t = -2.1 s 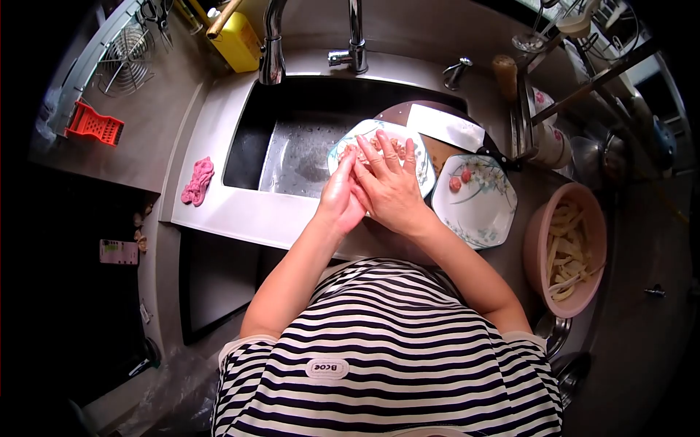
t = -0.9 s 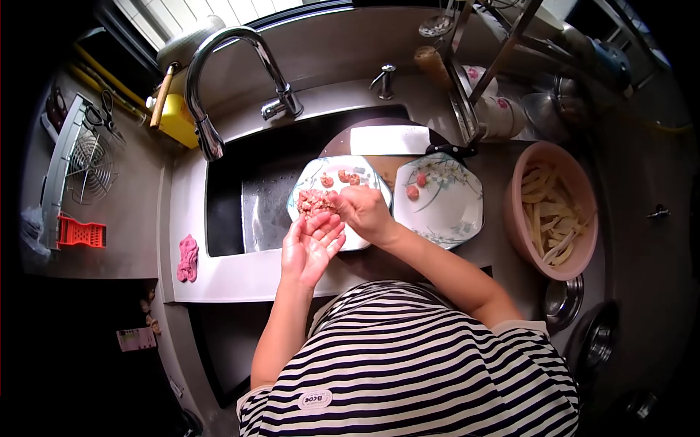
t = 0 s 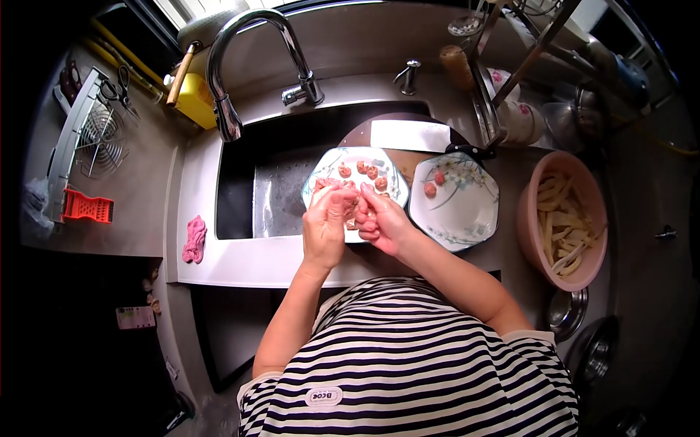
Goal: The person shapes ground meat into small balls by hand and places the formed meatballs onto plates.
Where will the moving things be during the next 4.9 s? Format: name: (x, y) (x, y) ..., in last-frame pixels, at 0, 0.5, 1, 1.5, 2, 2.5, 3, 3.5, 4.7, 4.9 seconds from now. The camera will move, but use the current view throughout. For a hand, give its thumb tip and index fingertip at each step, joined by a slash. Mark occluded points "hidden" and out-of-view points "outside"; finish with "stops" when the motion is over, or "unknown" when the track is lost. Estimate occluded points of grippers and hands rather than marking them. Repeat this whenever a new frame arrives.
left hand: (334, 194)/(352, 198) (319, 194)/(342, 196) (334, 206)/(364, 202) (316, 201)/(331, 176) (320, 197)/(342, 194) (382, 223)/(364, 192) (299, 195)/(342, 170) (326, 182)/(354, 166) (296, 180)/(338, 163) (314, 182)/(351, 168)
right hand: (368, 184)/(366, 209) (337, 229)/(328, 219) (373, 180)/(346, 196) (370, 176)/(364, 201) (328, 252)/(331, 220) (372, 176)/(346, 193) (309, 238)/(312, 192) (309, 194)/(321, 138) (304, 245)/(302, 188) (329, 180)/(343, 134)

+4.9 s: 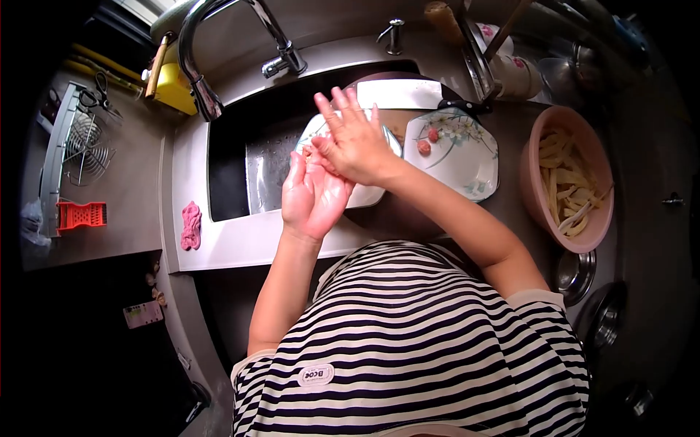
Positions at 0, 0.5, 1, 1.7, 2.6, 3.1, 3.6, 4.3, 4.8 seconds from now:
left hand: (295, 148)/(332, 129) (283, 148)/(301, 181) (274, 151)/(309, 148) (352, 162)/(357, 148) (358, 169)/(349, 166) (317, 156)/(343, 157) (354, 165)/(355, 173) (308, 153)/(323, 182) (328, 158)/(337, 165)
right hand: (311, 144)/(323, 96) (342, 122)/(327, 120) (490, 53)/(452, 110) (371, 132)/(341, 149) (361, 134)/(330, 149) (323, 182)/(325, 188) (367, 139)/(344, 149) (329, 169)/(325, 170) (353, 132)/(347, 158)

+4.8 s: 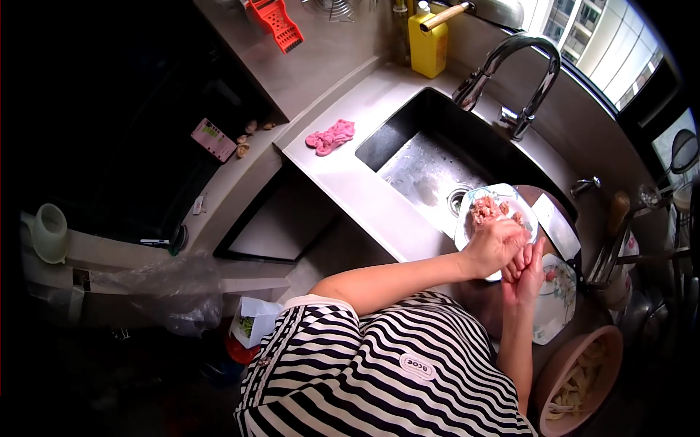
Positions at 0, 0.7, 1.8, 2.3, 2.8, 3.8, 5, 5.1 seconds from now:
small pink meatball: hidden (508, 245) hidden (495, 243) (497, 262) (502, 260) (564, 276) (567, 284)
left hand: (527, 238)/(519, 244) (516, 206)/(522, 251) (530, 222)/(524, 260) (503, 214)/(515, 238) (520, 213)/(519, 242) (518, 210)/(528, 242) (500, 213)/(505, 224) (501, 215)/(504, 226)
right hand: (542, 236)/(526, 246) (536, 244)/(515, 234) (531, 244)/(507, 232) (559, 250)/(536, 223) (520, 243)/(499, 241) (529, 248)/(505, 244) (565, 271)/(562, 275) (565, 281)/(571, 276)

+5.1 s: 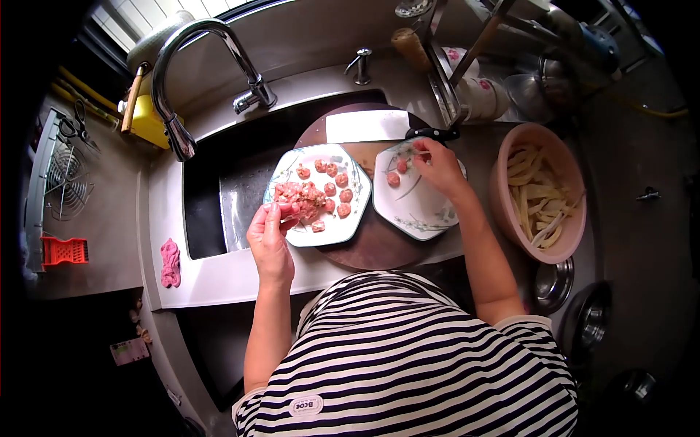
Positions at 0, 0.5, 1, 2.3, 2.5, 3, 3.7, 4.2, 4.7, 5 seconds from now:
small lump of ground meat: hidden hidden hidden hidden (314, 192) (281, 197) (284, 194) (288, 216) (271, 232) (277, 230)
left hand: (272, 206)/(287, 208) (258, 209)/(270, 210) (287, 217)/(273, 204) (296, 209)/(284, 191) (291, 210)/(279, 193) (271, 214)/(264, 204) (250, 209)/(255, 204) (264, 198)/(292, 186) (251, 206)/(264, 221) (242, 212)/(259, 234)
right hand: (414, 157)/(416, 147) (417, 160)/(418, 154) (316, 204)/(305, 182) (318, 202)/(314, 188) (320, 197)/(318, 190) (285, 214)/(279, 205) (294, 208)/(286, 196) (293, 212)/(281, 209) (292, 215)/(285, 207) (294, 210)/(289, 204)

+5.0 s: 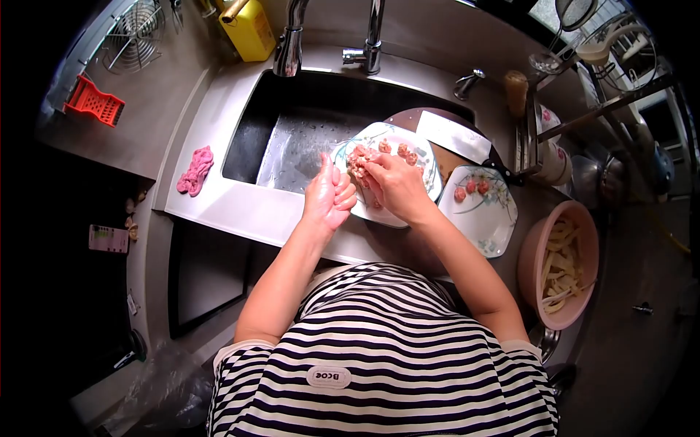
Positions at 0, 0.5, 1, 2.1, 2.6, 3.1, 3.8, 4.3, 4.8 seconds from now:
small lump of ground meat: (347, 187) (357, 188) (361, 187) hidden hidden hidden hidden (401, 174) hidden
left hand: (322, 153)/(330, 182) (345, 166)/(358, 173) (357, 157)/(369, 163) (360, 152)/(416, 170) (370, 159)/(394, 164) (367, 139)/(363, 180) (387, 155)/(410, 166) (400, 162)/(397, 189) (367, 151)/(394, 161)
right hand: (373, 177)/(371, 169) (379, 174)/(375, 171) (387, 197)/(383, 184) (396, 169)/(393, 169) (364, 192)/(379, 191) (405, 191)/(401, 186) (382, 180)/(386, 180) (428, 155)/(400, 157) (411, 174)/(404, 183)

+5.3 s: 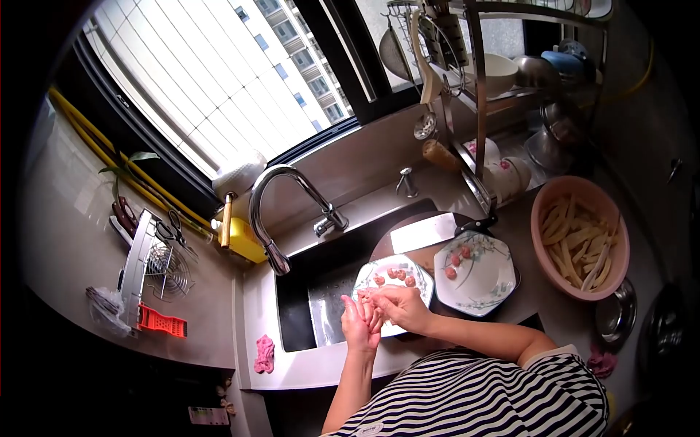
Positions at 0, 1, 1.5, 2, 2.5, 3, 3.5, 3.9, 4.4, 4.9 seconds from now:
left hand: (341, 295)/(359, 319) (352, 295)/(363, 301) (362, 300)/(376, 295) (355, 298)/(371, 292) (392, 310)/(393, 298) (355, 296)/(373, 290) (392, 311)/(389, 289) (358, 297)/(384, 296) (372, 303)/(388, 306) (354, 298)/(377, 302)
right hand: (377, 296)/(372, 300) (369, 319)/(369, 313) (389, 282)/(389, 303) (370, 325)/(370, 319) (397, 280)/(386, 296) (381, 336)/(377, 323) (398, 278)/(385, 295) (436, 309)/(424, 304) (397, 277)/(379, 295) (380, 300)/(392, 309)

